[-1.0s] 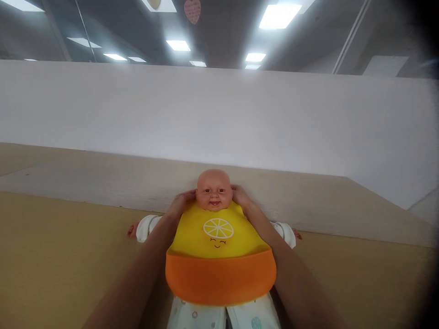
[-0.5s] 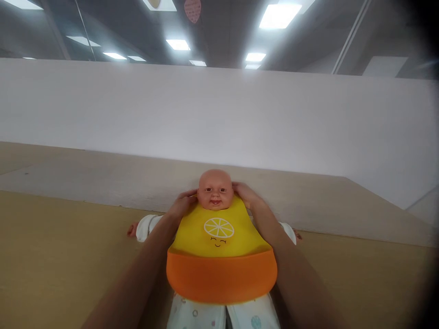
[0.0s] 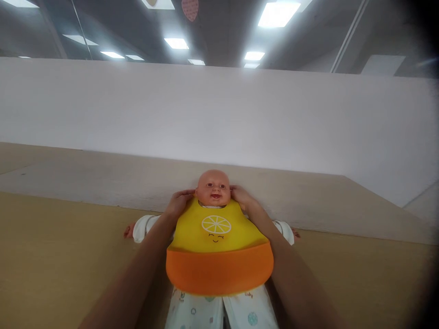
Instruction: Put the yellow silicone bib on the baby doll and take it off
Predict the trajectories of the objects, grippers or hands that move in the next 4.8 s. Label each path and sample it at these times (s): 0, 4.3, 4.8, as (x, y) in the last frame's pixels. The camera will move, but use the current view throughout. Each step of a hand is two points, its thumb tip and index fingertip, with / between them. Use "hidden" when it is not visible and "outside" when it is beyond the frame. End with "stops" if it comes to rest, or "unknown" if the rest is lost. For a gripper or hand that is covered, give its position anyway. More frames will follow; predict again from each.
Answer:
baby doll in white patterned pajamas: (219, 300) (212, 270) (212, 270)
yellow silicone bib with orange pocket: (218, 244) (212, 232) (212, 232)

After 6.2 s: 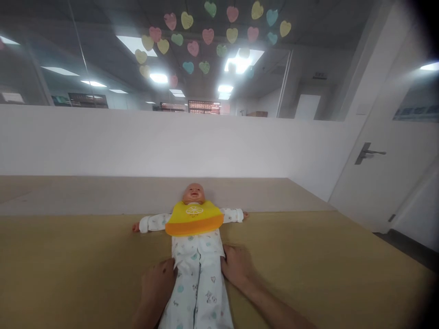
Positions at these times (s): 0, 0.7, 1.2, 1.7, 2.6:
right hand: (225, 256)/(221, 257) (225, 261)/(222, 261) (225, 258)/(223, 257) (226, 257)/(225, 260) (244, 223)/(242, 226)

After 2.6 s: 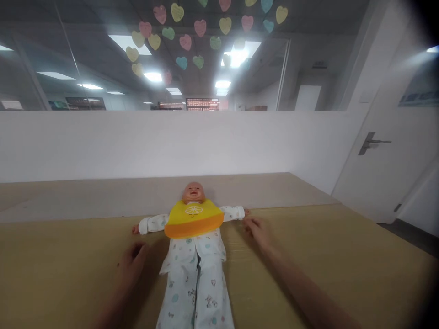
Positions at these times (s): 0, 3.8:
left hand: (145, 242)/(146, 245) (142, 237)/(140, 235)
right hand: (245, 221)/(242, 224) (241, 210)/(242, 212)

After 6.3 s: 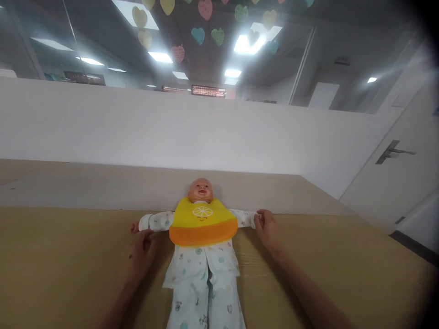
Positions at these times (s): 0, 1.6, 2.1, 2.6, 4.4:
baby doll in white patterned pajamas: (204, 250) (204, 250) (204, 250) (204, 257) outside
yellow silicone bib with orange pocket: (203, 222) (203, 222) (203, 222) (203, 222) outside
left hand: (156, 240)/(155, 235) (163, 266)/(156, 277) (180, 192)/(179, 195) (189, 187)/(194, 192) (201, 272)/(205, 275)
right hand: (255, 216)/(256, 215) (245, 264)/(247, 268) (223, 193)/(221, 197) unknown

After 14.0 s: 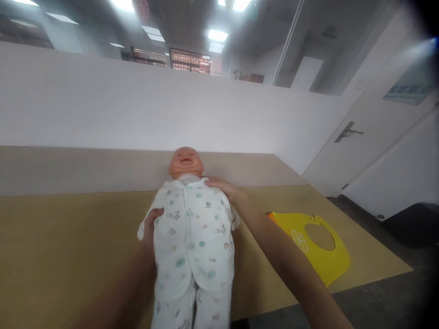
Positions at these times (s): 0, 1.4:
baby doll in white patterned pajamas: (192, 239) (189, 219)
left hand: (165, 209)/(174, 211) (174, 201)/(182, 196)

